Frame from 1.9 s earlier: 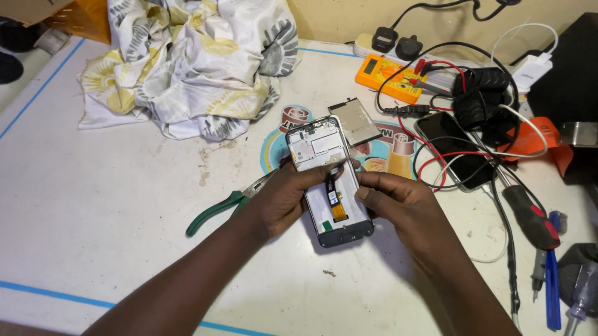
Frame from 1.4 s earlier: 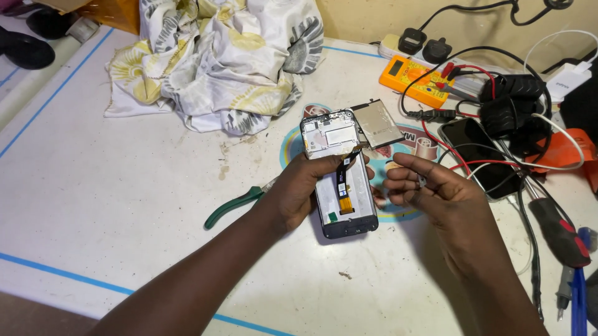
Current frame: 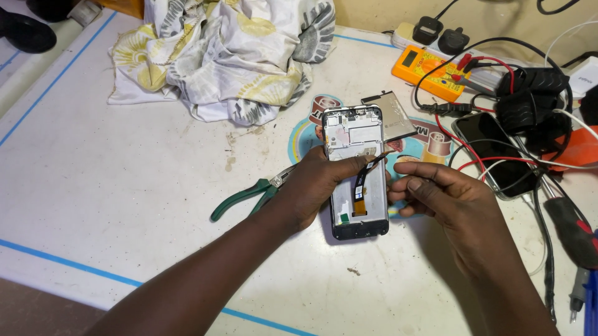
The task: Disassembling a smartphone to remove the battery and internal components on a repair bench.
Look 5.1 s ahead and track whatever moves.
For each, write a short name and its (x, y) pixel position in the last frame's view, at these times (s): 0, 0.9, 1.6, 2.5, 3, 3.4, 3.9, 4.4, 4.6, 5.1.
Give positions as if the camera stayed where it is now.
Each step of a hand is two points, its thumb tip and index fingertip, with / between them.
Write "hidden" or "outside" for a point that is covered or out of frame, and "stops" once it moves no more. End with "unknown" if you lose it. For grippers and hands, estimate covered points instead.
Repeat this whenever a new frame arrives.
opened smartphone: (356, 173) (357, 173) (356, 175) (364, 187) (348, 153) (347, 154) (345, 160) stops
small thin pry blade: hidden hidden hidden (425, 185) (405, 213) (401, 215) (395, 218) (396, 220) (397, 220) (403, 217)
left hand: (370, 158)/(377, 150) (374, 158)/(377, 148) (373, 157)/(372, 148) (377, 161)/(386, 157) (362, 129)/(371, 123) (360, 129)/(370, 123) (358, 132)/(369, 125) (355, 132)/(367, 128) (355, 132)/(368, 130) (355, 131)/(366, 124)
right hand: (409, 183)/(396, 167) (411, 182)/(399, 164) (416, 176)/(398, 163) (442, 179)/(421, 163) (401, 218)/(398, 196) (383, 227)/(372, 203) (379, 234)/(373, 211) (375, 236)/(372, 213) (375, 238)/(372, 213) (380, 235)/(374, 209)

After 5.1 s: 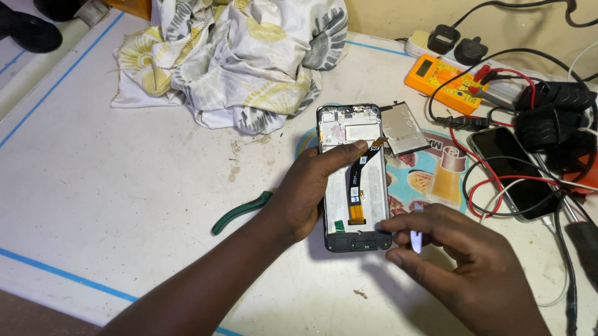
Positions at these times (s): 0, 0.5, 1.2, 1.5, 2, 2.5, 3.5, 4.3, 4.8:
opened smartphone: (353, 177) (374, 191) (389, 180) (394, 185) (401, 188) (400, 187) (393, 181) (397, 171) (398, 172)
small thin pry blade: (416, 239) (418, 226) (421, 208) (422, 200) (429, 195) (441, 191) hidden hidden hidden
left hand: (367, 146)/(378, 138) (386, 169)/(397, 165) (397, 190)/(394, 152) (407, 217)/(414, 158) (405, 239)/(420, 141) (400, 228)/(412, 136) (379, 198)/(383, 97) (339, 172)/(361, 77) (341, 175)/(363, 80)
right hand: (390, 258)/(385, 229) (404, 219)/(394, 227) (405, 225)/(411, 182) (407, 235)/(415, 162) (399, 241)/(415, 167) (413, 251)/(424, 161) (448, 228)/(473, 143) (481, 231)/(514, 137) (481, 231)/(510, 136)

